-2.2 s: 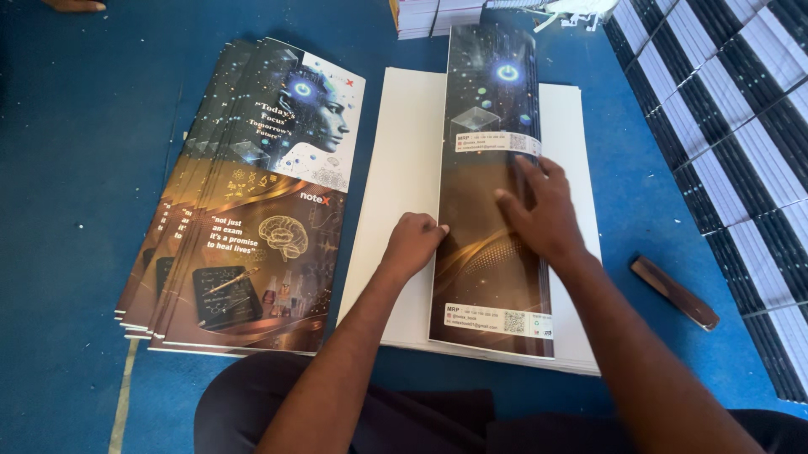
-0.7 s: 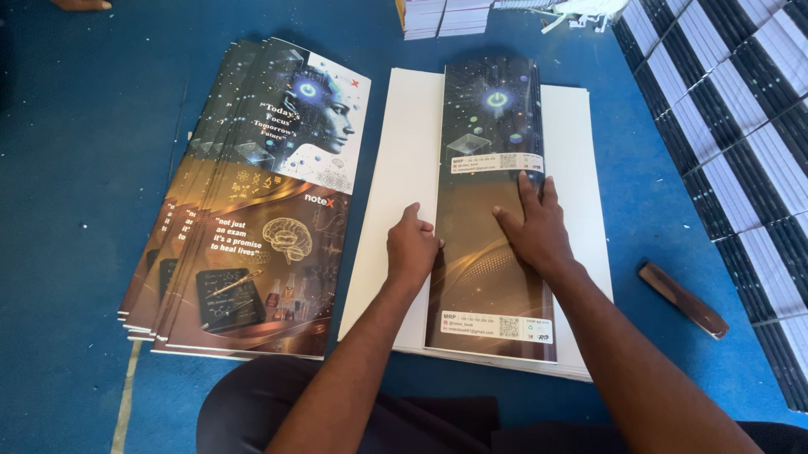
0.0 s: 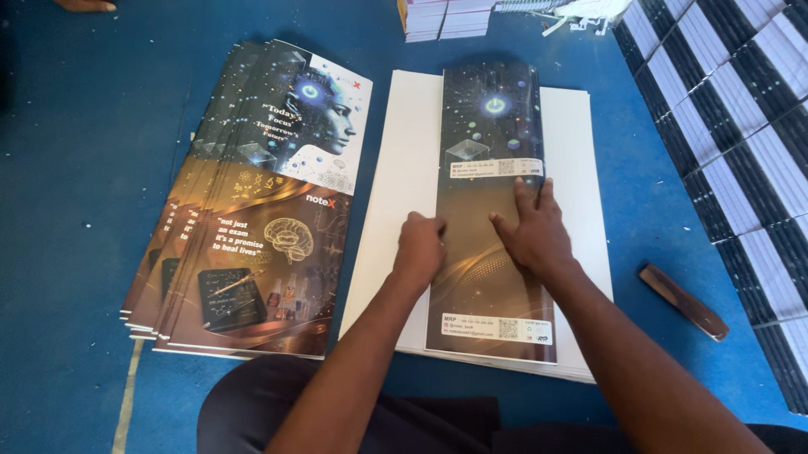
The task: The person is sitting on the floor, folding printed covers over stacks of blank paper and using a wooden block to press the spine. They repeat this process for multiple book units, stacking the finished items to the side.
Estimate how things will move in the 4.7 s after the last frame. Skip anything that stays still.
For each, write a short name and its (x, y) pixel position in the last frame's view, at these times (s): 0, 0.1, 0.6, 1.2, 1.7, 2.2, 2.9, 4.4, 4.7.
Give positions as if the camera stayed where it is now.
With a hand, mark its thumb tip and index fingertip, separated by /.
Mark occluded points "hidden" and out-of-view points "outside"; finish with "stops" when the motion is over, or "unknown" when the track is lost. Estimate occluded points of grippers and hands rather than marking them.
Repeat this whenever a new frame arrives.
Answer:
dark wooden block: (683, 301) (683, 301) (683, 301) (683, 301) (683, 301) (677, 293) (601, 228) (543, 167) (538, 142)
left hand: (435, 236)/(443, 219) (439, 238)/(443, 229) (470, 250)/(456, 217) (470, 227)/(469, 200) (475, 246)/(467, 200) (473, 242)/(469, 194) (475, 241)/(485, 193) (480, 218)/(482, 194) (480, 220)/(481, 193)
right hand: (492, 218)/(520, 178) (493, 221)/(520, 181) (488, 221)/(518, 179) (487, 226)/(515, 191) (551, 228)/(550, 212) (651, 279)/(670, 260) (596, 232)/(589, 215) (541, 176)/(534, 154) (542, 154)/(538, 130)

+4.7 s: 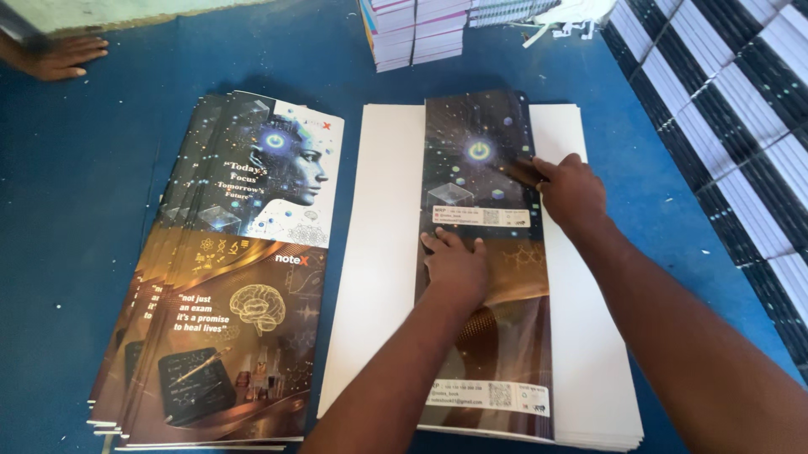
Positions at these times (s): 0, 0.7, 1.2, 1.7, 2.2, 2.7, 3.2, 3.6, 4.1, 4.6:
dark wooden block: (533, 178) (535, 137) (531, 116) (530, 127) (532, 170) (536, 218) (540, 259) (541, 287) (566, 271) (566, 271)
left hand: (476, 267)/(476, 236) (474, 278)/(473, 237) (467, 276)/(469, 236) (465, 275)/(472, 236) (467, 286)/(476, 230) (466, 286)/(475, 230) (467, 284)/(477, 227) (467, 293)/(477, 230) (474, 293)/(476, 230) (475, 290)/(476, 230)
right hand: (540, 186)/(535, 159) (535, 142)/(538, 117) (529, 125)/(533, 102) (532, 137)/(529, 114) (533, 178)/(526, 151) (536, 222)/(527, 195) (540, 258)/(530, 230) (545, 288)/(529, 257) (559, 276)/(555, 245) (561, 275)/(559, 242)

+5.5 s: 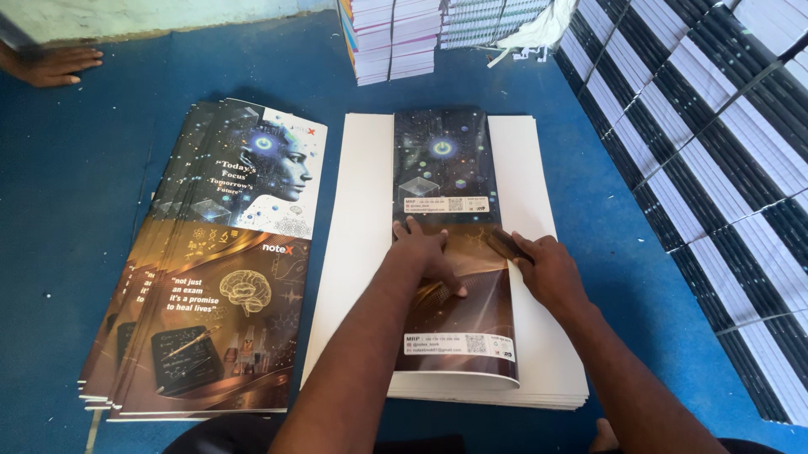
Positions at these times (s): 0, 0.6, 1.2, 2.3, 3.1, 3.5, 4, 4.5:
dark wooden block: (515, 251) (515, 251) (515, 250) (512, 270) (509, 285) (509, 298) (508, 319) (509, 372)
left hand: (459, 298)/(444, 230) (440, 303)/(445, 227) stops
right hand: (515, 261)/(515, 233) (516, 261)/(514, 233) (515, 260)/(515, 233) (516, 277)/(508, 251) (514, 289)/(507, 267) (514, 302)/(503, 280) (511, 317)/(500, 303) (514, 367)/(504, 359)

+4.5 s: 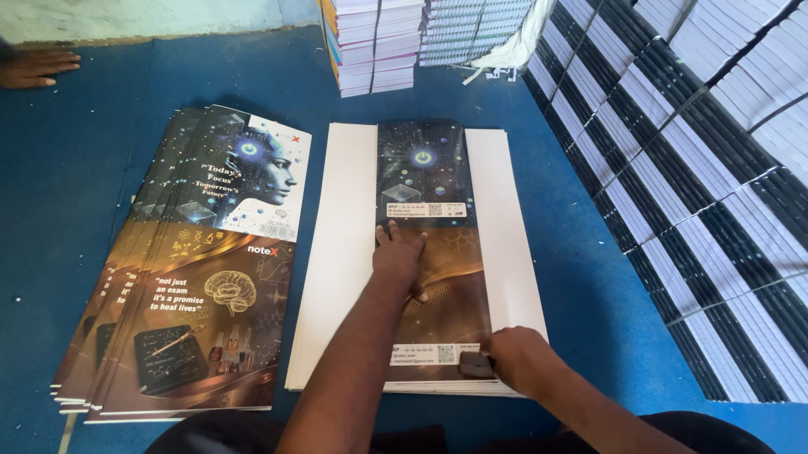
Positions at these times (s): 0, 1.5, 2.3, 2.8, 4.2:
printed notebook cover: (429, 240) (433, 238) (418, 231) (404, 219) (235, 221)
dark wooden block: (490, 366) (636, 330) stops
left hand: (420, 303)/(424, 231) (423, 298)/(413, 266) (484, 262)/(446, 249) (440, 236)/(430, 225) (187, 228)/(182, 183)
right hand: (494, 362)/(485, 355) (502, 285)/(511, 274) (469, 289)/(459, 277) (463, 306)/(465, 269) (453, 315)/(468, 275)

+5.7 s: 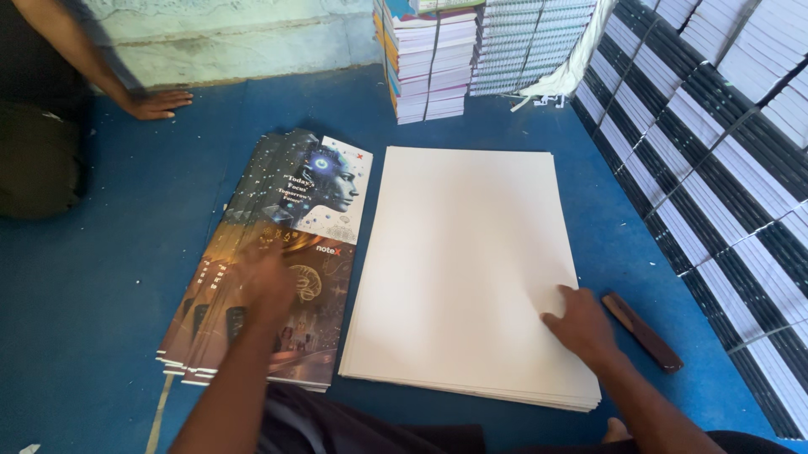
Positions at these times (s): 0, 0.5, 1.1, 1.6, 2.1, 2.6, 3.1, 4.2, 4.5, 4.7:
printed notebook cover with white inside: (467, 265) (474, 265) (481, 258) (482, 255) (478, 257) (478, 247) (479, 249) (474, 259) stops
left hand: (284, 269)/(280, 240) (361, 307)/(360, 301) (368, 305)/(361, 299) (369, 297)/(367, 307) (361, 307)/(358, 313) (353, 302)/(354, 309) (349, 299)/(353, 312) (357, 334)/(342, 337) (351, 341)/(345, 345) (349, 336)/(347, 347)
right hand: (543, 316)/(563, 286) (558, 325)/(586, 323) (575, 297)/(586, 293) (584, 290)/(590, 286) (569, 304)/(568, 307) (566, 310)/(566, 306) (568, 311)/(572, 301) (556, 314)/(558, 311) stops

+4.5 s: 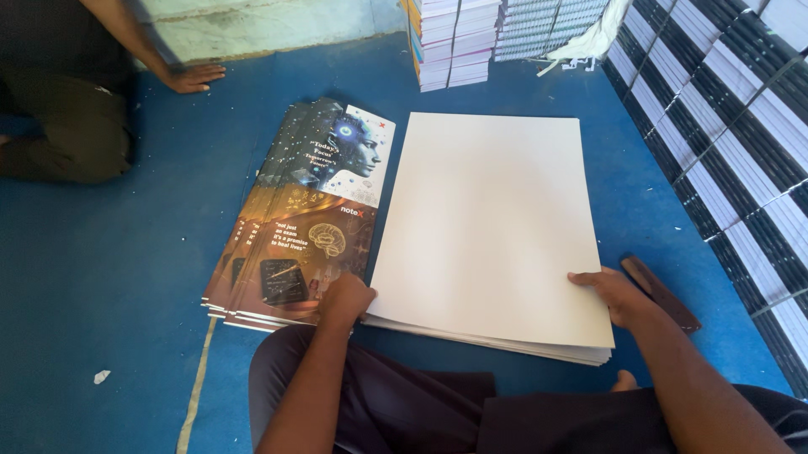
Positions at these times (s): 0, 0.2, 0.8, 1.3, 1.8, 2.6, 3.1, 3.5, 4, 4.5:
printed notebook cover with white inside: (491, 221) (491, 219) (511, 223) (530, 227) (547, 229) (549, 224) (547, 223) (545, 223) (547, 224) (552, 220)
left hand: (371, 293)/(365, 298) (369, 290)/(367, 300) (399, 277)/(396, 262) (417, 266)/(414, 265) (433, 264)/(429, 255) (452, 267)/(448, 256) (454, 265)/(451, 254) (453, 265)/(451, 258) (458, 264)/(471, 253) (480, 247)/(480, 249)
right hand: (568, 275)/(572, 275) (568, 275)/(573, 274) (602, 265)/(609, 270) (642, 253)/(644, 251) (661, 243)/(666, 233) (637, 220)/(642, 208) (613, 220)/(623, 207) (596, 221)/(612, 204) (559, 229)/(580, 207) (535, 234)/(532, 219)

